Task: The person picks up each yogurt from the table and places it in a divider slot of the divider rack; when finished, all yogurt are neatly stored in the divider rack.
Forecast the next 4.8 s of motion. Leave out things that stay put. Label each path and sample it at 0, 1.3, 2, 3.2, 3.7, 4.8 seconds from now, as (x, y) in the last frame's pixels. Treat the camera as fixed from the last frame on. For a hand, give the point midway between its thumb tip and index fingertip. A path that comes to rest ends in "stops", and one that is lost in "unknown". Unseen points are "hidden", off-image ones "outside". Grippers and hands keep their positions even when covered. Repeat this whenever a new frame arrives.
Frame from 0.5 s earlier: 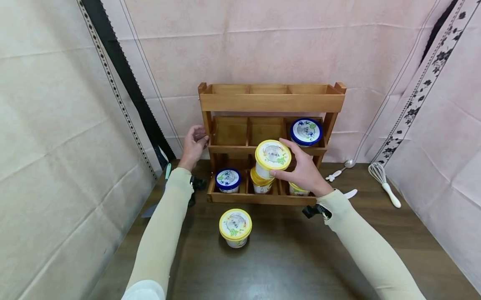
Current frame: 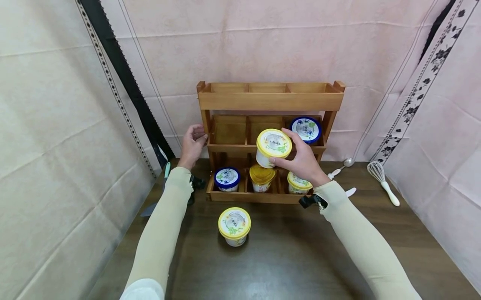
yogurt cup with yellow-rimmed lid: (273, 148) (263, 130) stops
right hand: (274, 144) (262, 129) (264, 130) (253, 183) (236, 217) (233, 219)

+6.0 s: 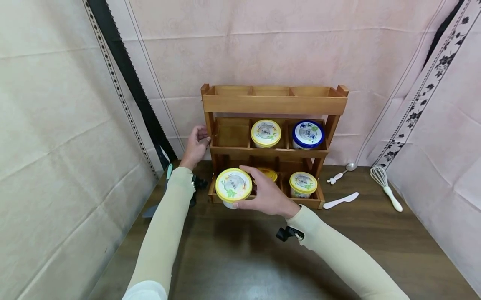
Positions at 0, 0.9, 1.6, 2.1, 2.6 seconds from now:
yogurt cup with yellow-rimmed lid: (234, 188) (231, 147) (230, 133) stops
right hand: (235, 185) (231, 146) (232, 132) stops

